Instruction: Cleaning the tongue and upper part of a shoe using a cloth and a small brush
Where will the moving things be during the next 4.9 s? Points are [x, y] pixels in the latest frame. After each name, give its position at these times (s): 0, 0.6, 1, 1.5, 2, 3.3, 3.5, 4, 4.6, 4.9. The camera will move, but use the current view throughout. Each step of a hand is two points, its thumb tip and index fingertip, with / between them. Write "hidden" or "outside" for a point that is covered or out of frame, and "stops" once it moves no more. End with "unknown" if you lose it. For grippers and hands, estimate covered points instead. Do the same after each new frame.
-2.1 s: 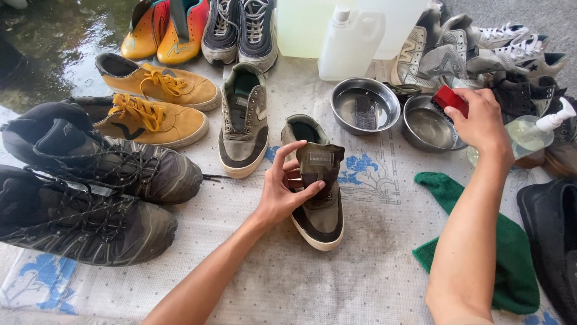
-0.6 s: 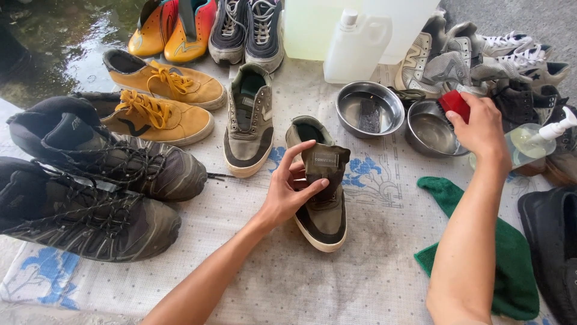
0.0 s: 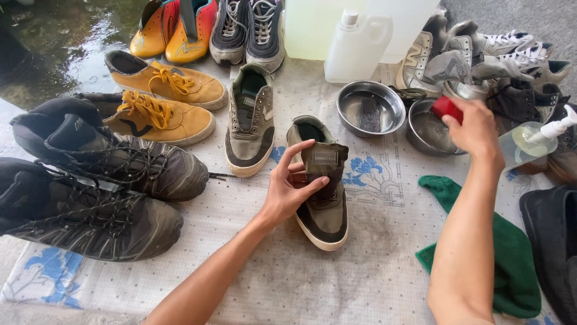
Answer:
small red brush: [447, 109] [492, 73] [469, 97] [471, 92] [462, 93] [341, 133] [325, 165] [328, 170] [344, 163] [332, 171]
left hand: [327, 181]/[313, 142] [328, 183]/[314, 143] [328, 183]/[313, 142] [328, 182]/[312, 142] [327, 180]/[310, 142] [323, 181]/[300, 138] [323, 180]/[299, 138] [330, 190]/[310, 147] [334, 192]/[315, 147] [329, 191]/[302, 139]
right hand: [445, 117]/[452, 97] [484, 93]/[492, 70] [470, 110]/[475, 90] [468, 106]/[476, 84] [464, 107]/[467, 83] [350, 151]/[335, 115] [329, 176]/[310, 151] [307, 187]/[318, 158] [318, 177]/[333, 148] [332, 172]/[339, 151]

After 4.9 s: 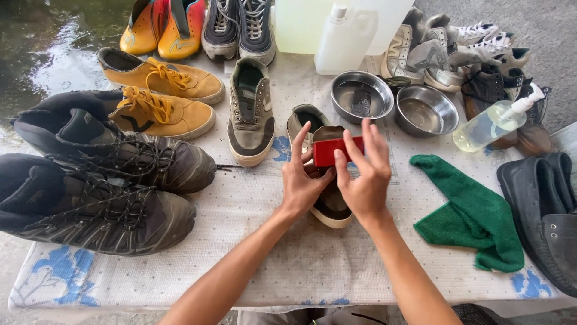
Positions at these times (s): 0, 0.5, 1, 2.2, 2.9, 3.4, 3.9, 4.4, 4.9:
small red brush: [338, 151] [338, 153] [354, 129] [369, 141] [375, 146] [374, 147] [371, 142] [367, 147] [356, 155]
olive and black laceless sneaker: [321, 170] [323, 168] [326, 177] [328, 177] stops
left hand: [335, 170]/[308, 123] [331, 176]/[314, 123] [331, 181]/[319, 120] [342, 191]/[328, 123] [342, 190]/[332, 123] [337, 186]/[327, 123] [339, 185]/[330, 123] stops
right hand: [338, 151]/[343, 132] [318, 171]/[340, 132] [338, 152]/[341, 118] [350, 161]/[360, 131] [353, 165]/[366, 137] [351, 164]/[368, 135] [345, 156]/[366, 128] [344, 162]/[358, 135] [331, 172]/[346, 143]

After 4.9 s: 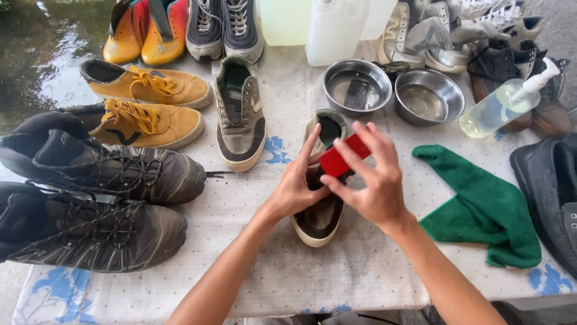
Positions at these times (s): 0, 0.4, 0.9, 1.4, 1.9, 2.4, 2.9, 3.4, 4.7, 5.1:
small red brush: [345, 155] [359, 142] [363, 147] [362, 147] [360, 145] [362, 144] [370, 137] [367, 141] [371, 141] [360, 150]
olive and black laceless sneaker: [321, 181] [321, 179] [322, 180] [322, 180] [326, 180] [330, 179] [333, 178] [331, 179] [339, 183] [339, 183]
left hand: [331, 189]/[320, 124] [331, 190]/[323, 125] [331, 187]/[320, 125] [330, 184]/[317, 123] [334, 186]/[320, 125] [335, 182]/[306, 126] [335, 175]/[310, 124] [331, 170]/[303, 125] [339, 178]/[310, 126] [338, 181]/[311, 132]
right hand: [320, 175]/[334, 143] [334, 159]/[352, 129] [336, 161]/[363, 131] [334, 159]/[362, 133] [334, 155]/[360, 128] [337, 156]/[361, 129] [345, 153]/[367, 124] [341, 167]/[358, 133] [346, 161]/[362, 130] [334, 167]/[351, 139]

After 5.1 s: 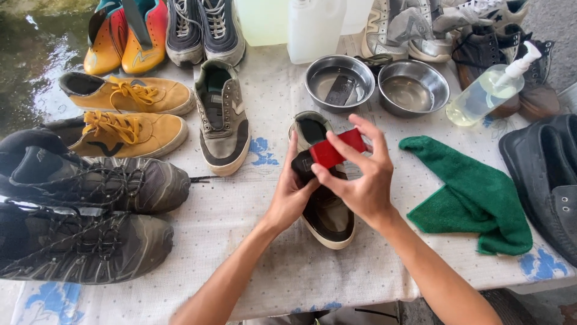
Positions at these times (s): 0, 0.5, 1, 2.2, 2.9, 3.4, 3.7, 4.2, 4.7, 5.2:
small red brush: [338, 148] [359, 141] [343, 149] [334, 155] [332, 155] [325, 154] [316, 167] [318, 167] [320, 170] [334, 157]
left hand: [321, 180]/[291, 133] [329, 180]/[297, 130] [321, 177]/[289, 123] [305, 170]/[294, 128] [259, 158]/[304, 134] [253, 155]/[298, 126] [251, 157]/[307, 131] [247, 156]/[307, 129] [242, 159]/[303, 130] [242, 160]/[302, 135]
right hand: [313, 167]/[328, 138] [336, 152]/[356, 122] [317, 165]/[337, 134] [307, 179]/[324, 141] [306, 177]/[321, 141] [308, 178]/[316, 145] [294, 191]/[302, 157] [294, 192]/[304, 159] [295, 192]/[309, 163] [311, 175]/[329, 144]

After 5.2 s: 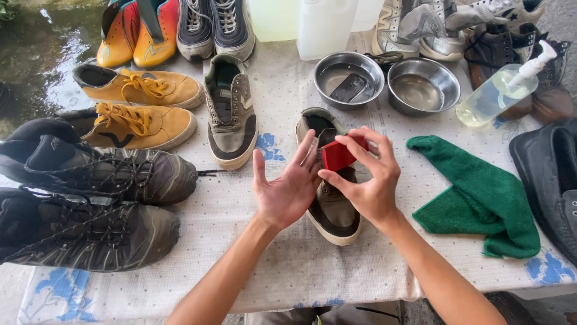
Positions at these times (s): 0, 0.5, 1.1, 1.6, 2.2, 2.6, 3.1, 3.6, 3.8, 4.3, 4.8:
small red brush: [343, 153] [328, 163] [347, 152] [328, 165] [341, 152] [349, 154] [331, 190] [324, 183] [340, 164] [344, 165] [345, 170]
left hand: [252, 153]/[312, 130] [280, 154]/[311, 135] [259, 171]/[314, 134] [256, 154]/[316, 130] [258, 154]/[316, 131] [306, 166]/[321, 133] [299, 151]/[328, 142] [291, 152]/[315, 129] [291, 152]/[306, 127] [305, 155]/[306, 126] [297, 154]/[304, 128]
right hand: [320, 170]/[339, 139] [309, 194]/[317, 162] [325, 175]/[335, 145] [306, 189]/[314, 161] [321, 173]/[329, 141] [328, 177]/[343, 140] [308, 213]/[315, 182] [306, 207]/[306, 178] [320, 187]/[327, 154] [322, 183]/[332, 152] [321, 191]/[336, 161]

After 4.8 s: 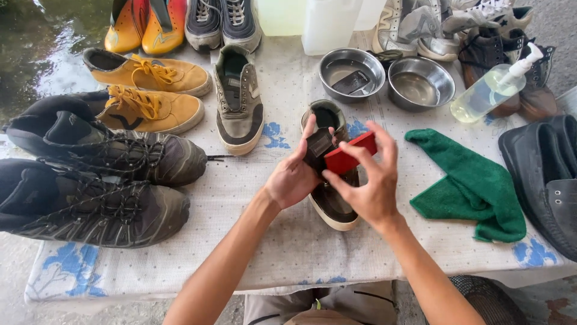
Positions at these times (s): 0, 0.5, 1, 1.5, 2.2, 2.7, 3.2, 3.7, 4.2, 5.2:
small red brush: [350, 153] [338, 166] [339, 165] [348, 161] [344, 163] [336, 169] [363, 166] [385, 183] [370, 179] [354, 150]
left hand: [304, 139]/[310, 115] [301, 138]/[303, 113] [304, 140]/[308, 113] [297, 137]/[307, 114] [296, 137]/[310, 114] [296, 136]/[311, 113] [301, 135]/[313, 111] [343, 193]/[338, 126] [346, 157]/[346, 114] [332, 150]/[343, 130]
right hand: [326, 173]/[341, 145] [315, 189]/[327, 161] [318, 188]/[329, 158] [329, 191]/[339, 157] [322, 183]/[334, 153] [315, 189]/[325, 158] [343, 194]/[352, 161] [367, 209]/[382, 168] [353, 206]/[359, 176] [346, 186]/[341, 149]

